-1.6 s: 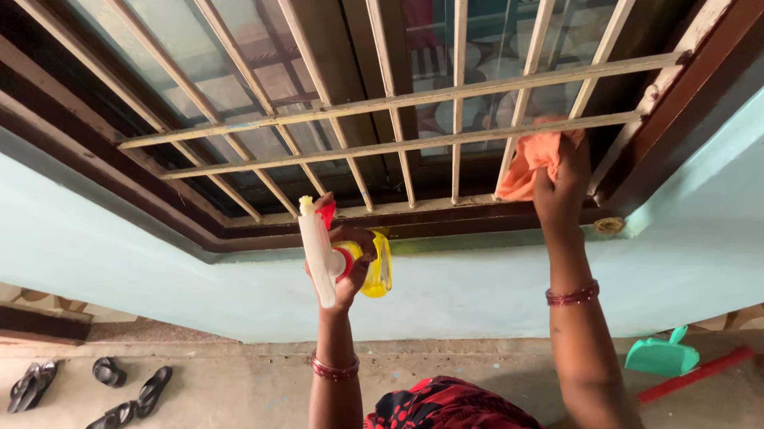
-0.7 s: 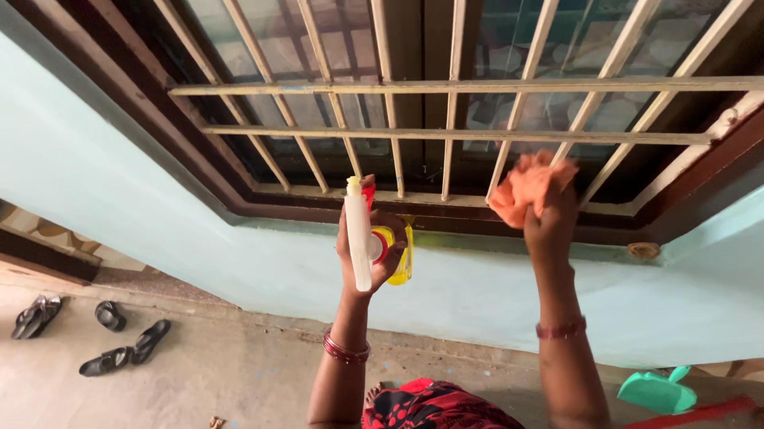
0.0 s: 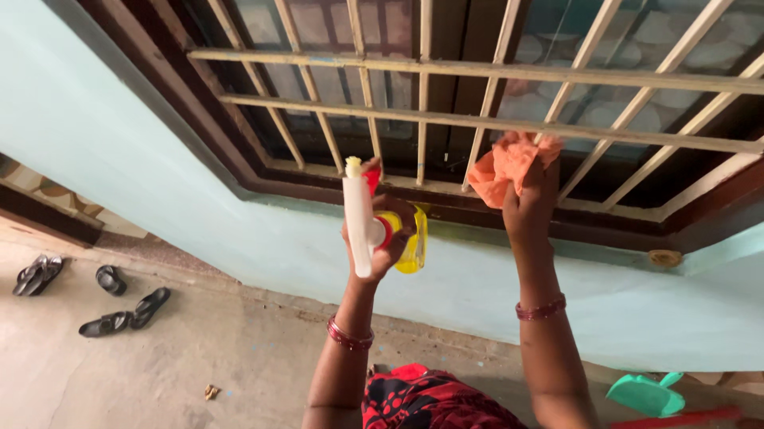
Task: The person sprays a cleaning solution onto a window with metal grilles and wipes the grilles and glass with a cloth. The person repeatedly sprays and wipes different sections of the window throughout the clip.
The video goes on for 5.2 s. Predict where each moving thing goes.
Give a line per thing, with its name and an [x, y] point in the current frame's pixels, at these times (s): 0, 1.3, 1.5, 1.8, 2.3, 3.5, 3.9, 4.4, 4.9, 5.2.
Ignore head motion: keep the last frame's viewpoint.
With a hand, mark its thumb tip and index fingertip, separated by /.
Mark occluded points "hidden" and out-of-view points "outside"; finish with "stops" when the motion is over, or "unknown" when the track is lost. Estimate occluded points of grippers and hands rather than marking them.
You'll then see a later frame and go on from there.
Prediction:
yellow spray bottle with white and red trigger head: [384, 230] [291, 240] [235, 234] [209, 224] [202, 211] [199, 237] [196, 241] [195, 233] [192, 234] [199, 237]
orange cloth: [511, 167] [423, 138] [419, 161] [417, 139] [355, 174] [322, 172] [342, 140] [297, 168] [298, 156] [255, 142]
left hand: [409, 228]/[375, 163] [319, 231]/[271, 182] [261, 222]/[205, 178] [234, 215]/[170, 167] [229, 213]/[183, 154] [223, 234]/[189, 189] [223, 244]/[185, 193] [222, 232]/[185, 184] [220, 232]/[185, 180] [226, 238]/[190, 183]
right hand: [518, 167]/[516, 139] [407, 154]/[403, 132] [407, 174]/[407, 152] [419, 151]/[418, 121] [352, 176]/[345, 156] [322, 185]/[318, 159] [344, 150]/[345, 142] [301, 183]/[300, 159] [308, 168]/[304, 153] [252, 167]/[245, 136]

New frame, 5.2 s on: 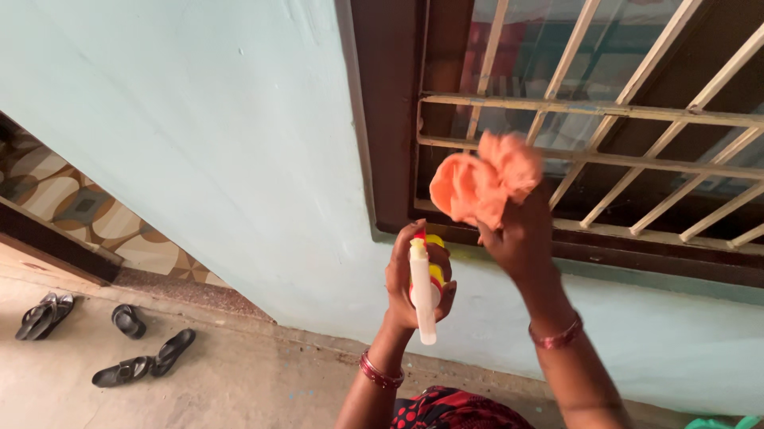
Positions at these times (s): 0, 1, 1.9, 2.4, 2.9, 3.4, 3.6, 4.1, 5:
yellow spray bottle with white and red trigger head: [427, 280] [423, 292] [428, 283] [585, 291] [596, 277] [586, 273] [593, 271] [606, 276] [579, 286]
orange cloth: [483, 179] outside outside outside [763, 179] outside outside outside [741, 210]
left hand: [454, 281]/[421, 222] [439, 285]/[408, 242] [446, 269]/[404, 226] [612, 286]/[574, 225] [630, 274]/[575, 212] [623, 271]/[566, 211] [629, 275]/[574, 210] [639, 282]/[588, 214] [596, 299]/[559, 233]
right hand: [465, 204]/[481, 173] [725, 196]/outside [762, 155]/outside outside [735, 200]/[745, 186] outside [763, 249]/outside [758, 216]/outside [721, 229]/[724, 221]

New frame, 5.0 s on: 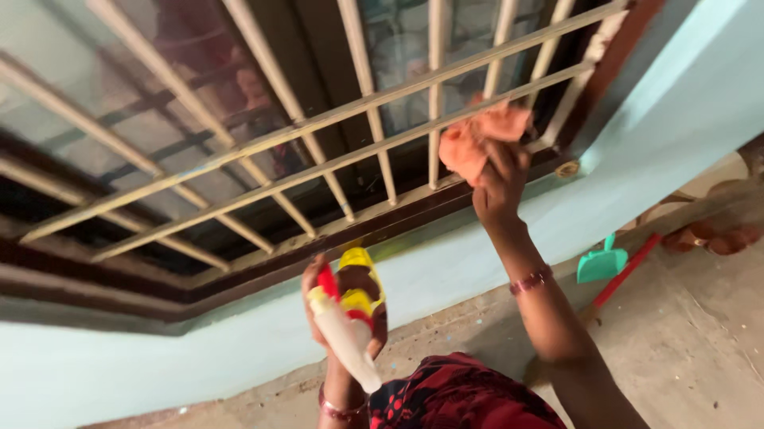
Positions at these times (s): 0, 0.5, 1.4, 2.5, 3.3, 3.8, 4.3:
yellow spray bottle with white and red trigger head: [352, 312] [369, 297] [370, 299] [265, 339] [225, 366] [212, 385] [202, 402]
orange cloth: [481, 139] [420, 122] [425, 162] [302, 150] [119, 212] [221, 255] [189, 251]
left hand: [376, 314]/[312, 272] [395, 282]/[340, 236] [395, 279]/[332, 238] [282, 311]/[205, 301] [251, 346]/[184, 322] [244, 364]/[208, 340] [231, 382]/[169, 344]
right hand: [477, 163]/[473, 156] [420, 131]/[427, 90] [396, 192]/[394, 174] [300, 185]/[292, 171] [160, 247]/[122, 228] [232, 288]/[204, 288] [195, 286]/[173, 286]

